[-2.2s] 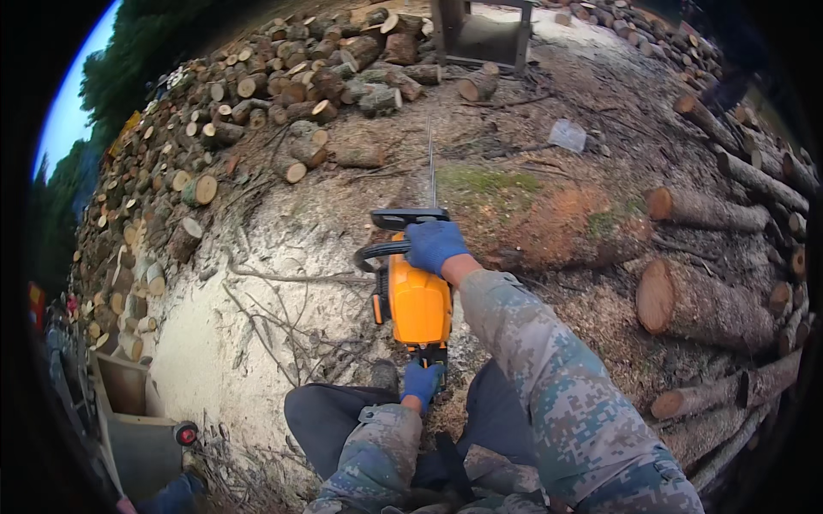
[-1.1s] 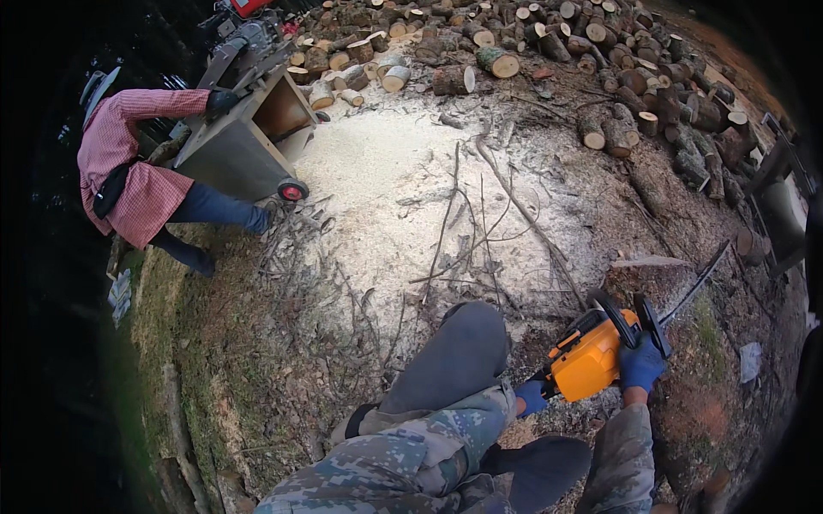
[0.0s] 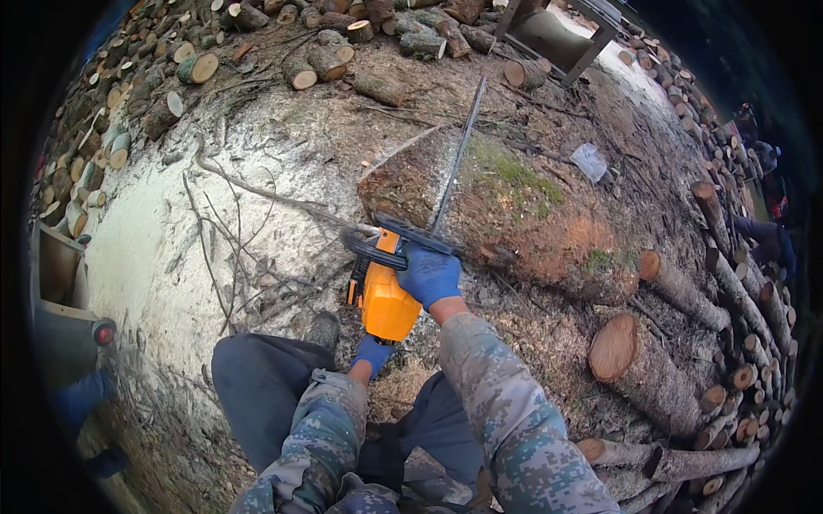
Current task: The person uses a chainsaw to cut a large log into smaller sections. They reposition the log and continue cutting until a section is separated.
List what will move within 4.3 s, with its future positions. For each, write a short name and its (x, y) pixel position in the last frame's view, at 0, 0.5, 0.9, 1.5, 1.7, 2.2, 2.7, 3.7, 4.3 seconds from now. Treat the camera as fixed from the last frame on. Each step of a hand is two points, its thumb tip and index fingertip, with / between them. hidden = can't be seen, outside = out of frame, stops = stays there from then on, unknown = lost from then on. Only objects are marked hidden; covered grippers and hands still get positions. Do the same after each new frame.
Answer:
orange chainsaw: (396, 276) (392, 279) (389, 276) (407, 243) (414, 233) (413, 227) (410, 241) (391, 266) (390, 276)
right hand: (401, 264)/(409, 246) (394, 266)/(402, 254) (391, 269)/(399, 253) (419, 214)/(427, 204) (426, 202)/(434, 188) (428, 193)/(435, 179) (420, 209)/(429, 194) (403, 245)/(408, 235) (401, 257)/(409, 238)

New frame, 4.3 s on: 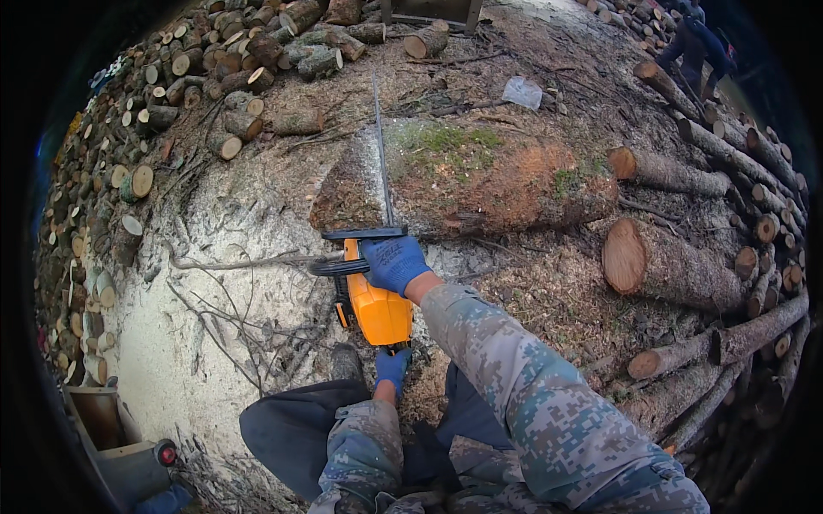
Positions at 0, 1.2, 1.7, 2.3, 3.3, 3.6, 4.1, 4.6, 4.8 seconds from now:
orange chainsaw: (377, 287) (378, 295) (381, 300) (372, 277) (379, 275) (371, 272) (371, 233) (366, 215) (369, 216)
left hand: (408, 347)/(403, 345) (412, 352)/(404, 343) (415, 350)/(410, 340) (407, 350)/(399, 345) (409, 343)/(401, 337) (413, 349)/(407, 345) (420, 343)/(416, 346) (412, 328)/(411, 343) (413, 333)/(412, 346)
right hand: (372, 267)/(372, 246) (380, 277)/(373, 264) (377, 280)/(367, 261) (369, 258)/(370, 245) (364, 254)/(368, 248) (362, 245)/(367, 242) (357, 184)/(366, 182) (353, 162)/(360, 164) (351, 163)/(361, 161)

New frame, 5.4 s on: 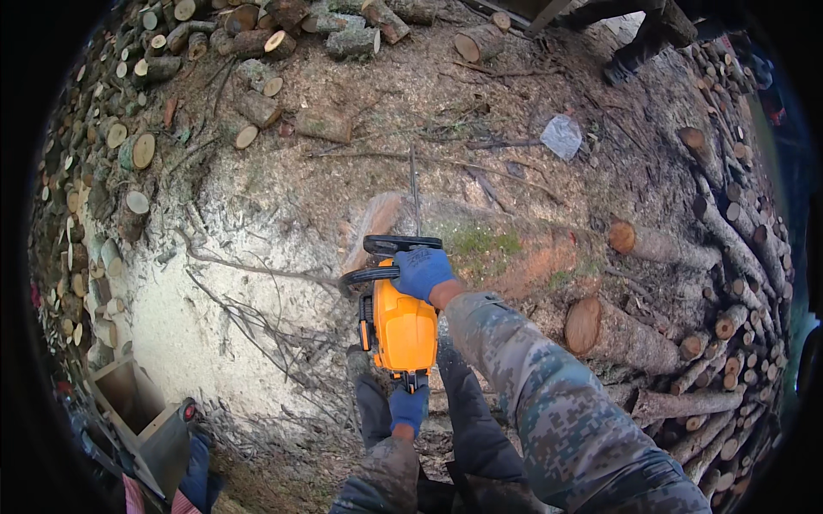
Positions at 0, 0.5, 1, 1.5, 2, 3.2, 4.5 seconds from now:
orange chainsaw: (403, 303) (404, 297) (409, 312) (406, 322) (407, 325) (410, 344) (410, 343)
right hand: (400, 273)/(405, 267) (399, 267)/(405, 260) (403, 289)/(409, 280) (400, 302)/(407, 295) (400, 307)/(408, 296) (401, 330)/(402, 314) (401, 331)/(402, 315)

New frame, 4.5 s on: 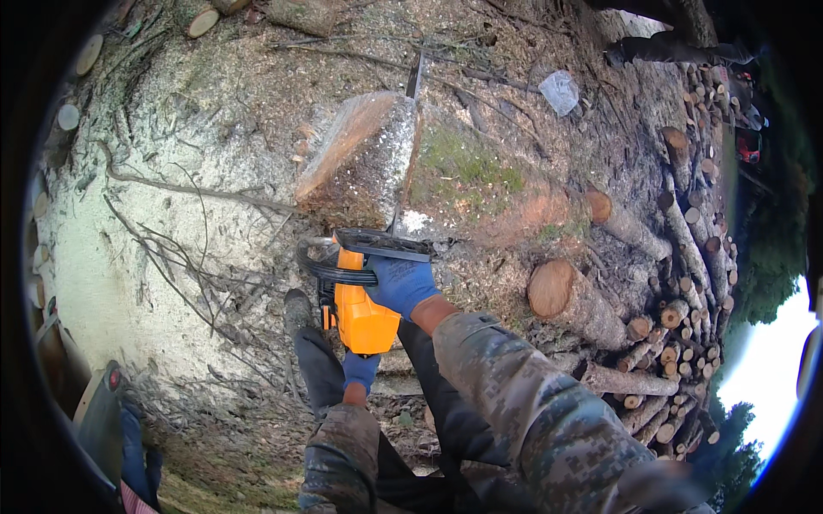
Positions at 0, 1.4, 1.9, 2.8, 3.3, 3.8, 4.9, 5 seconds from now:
orange chainsaw: (370, 292) (383, 249) (382, 241) (381, 240) (366, 274) (368, 281) (359, 288) (357, 288)
left hand: (380, 350)/(369, 339) (400, 362)/(390, 358) (400, 363)/(393, 357) (398, 363)/(391, 357) (383, 362)/(373, 351) (379, 354)/(370, 344) (368, 331)/(361, 323) (367, 327)/(361, 318)
right hand: (369, 278)/(371, 255) (384, 209)/(389, 197) (384, 198)/(390, 184) (383, 198)/(388, 181) (374, 252)/(379, 239) (371, 272)/(374, 255) (359, 297)/(356, 271) (358, 299)/(354, 273)

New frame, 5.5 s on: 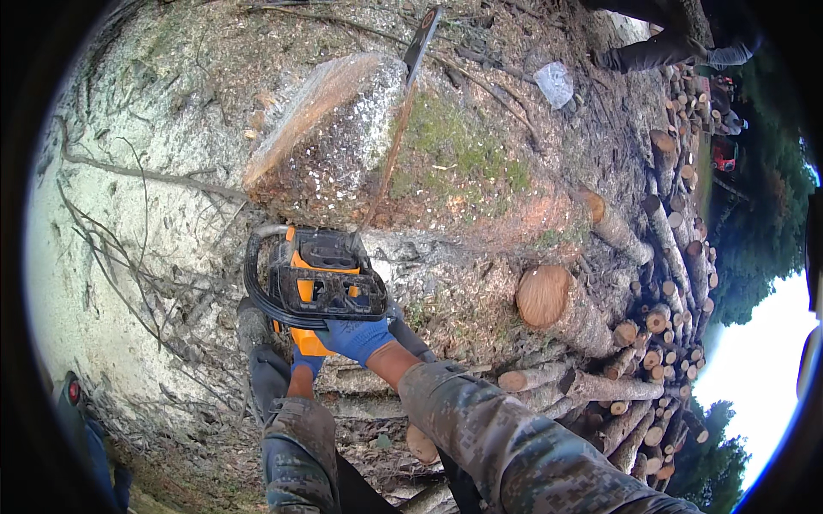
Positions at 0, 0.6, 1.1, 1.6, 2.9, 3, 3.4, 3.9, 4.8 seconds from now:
orange chainsaw: (321, 289) (332, 289) (347, 265) (341, 271) (315, 292) (312, 291) (309, 288) (304, 275) (328, 281)
left hand: (332, 329)/(324, 317) (349, 379)/(338, 370) (371, 396)/(357, 391) (366, 393)/(353, 385) (331, 340)/(325, 327) (328, 332)/(323, 319) (320, 314)/(312, 301) (314, 311)/(306, 300) (345, 374)/(340, 373)
right hand: (319, 323)/(315, 295) (331, 273)/(341, 255) (345, 223)/(360, 198) (344, 236)/(358, 210) (320, 296)/(318, 266) (318, 297)/(316, 267) (312, 297)/(302, 275) (303, 308)/(297, 293) (334, 254)/(344, 232)

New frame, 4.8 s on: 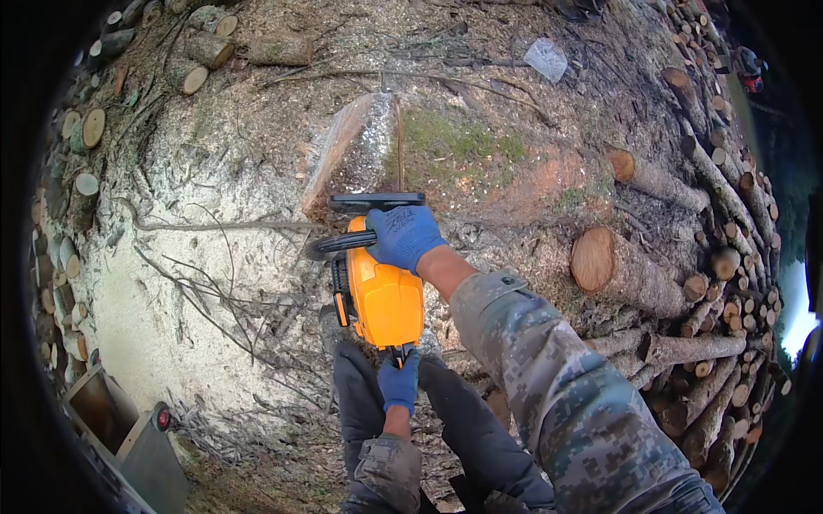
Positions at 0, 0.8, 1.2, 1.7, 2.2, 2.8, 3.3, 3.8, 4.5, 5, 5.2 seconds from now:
orange chainsaw: (382, 270) (383, 275) (384, 283) (377, 279) (367, 274) (366, 264) (379, 265) (368, 263) (378, 261) stops
left hand: (412, 353)/(409, 353) (412, 354)/(406, 351) (408, 349)/(401, 344) (402, 335)/(395, 328) (391, 316)/(386, 308) (387, 303)/(384, 297) (401, 309)/(393, 303) (389, 313)/(384, 312) (393, 325)/(388, 337) (396, 333)/(394, 342) (398, 328)/(396, 328)
right hand: (377, 241)/(382, 226) (381, 253)/(385, 239) (377, 263)/(380, 247) (377, 266)/(378, 256) (378, 272)/(375, 260) (375, 268)/(371, 255) (382, 265)/(382, 250) (370, 261)/(369, 248) (371, 237)/(372, 224) (372, 235)/(373, 220) (375, 245)/(376, 229)

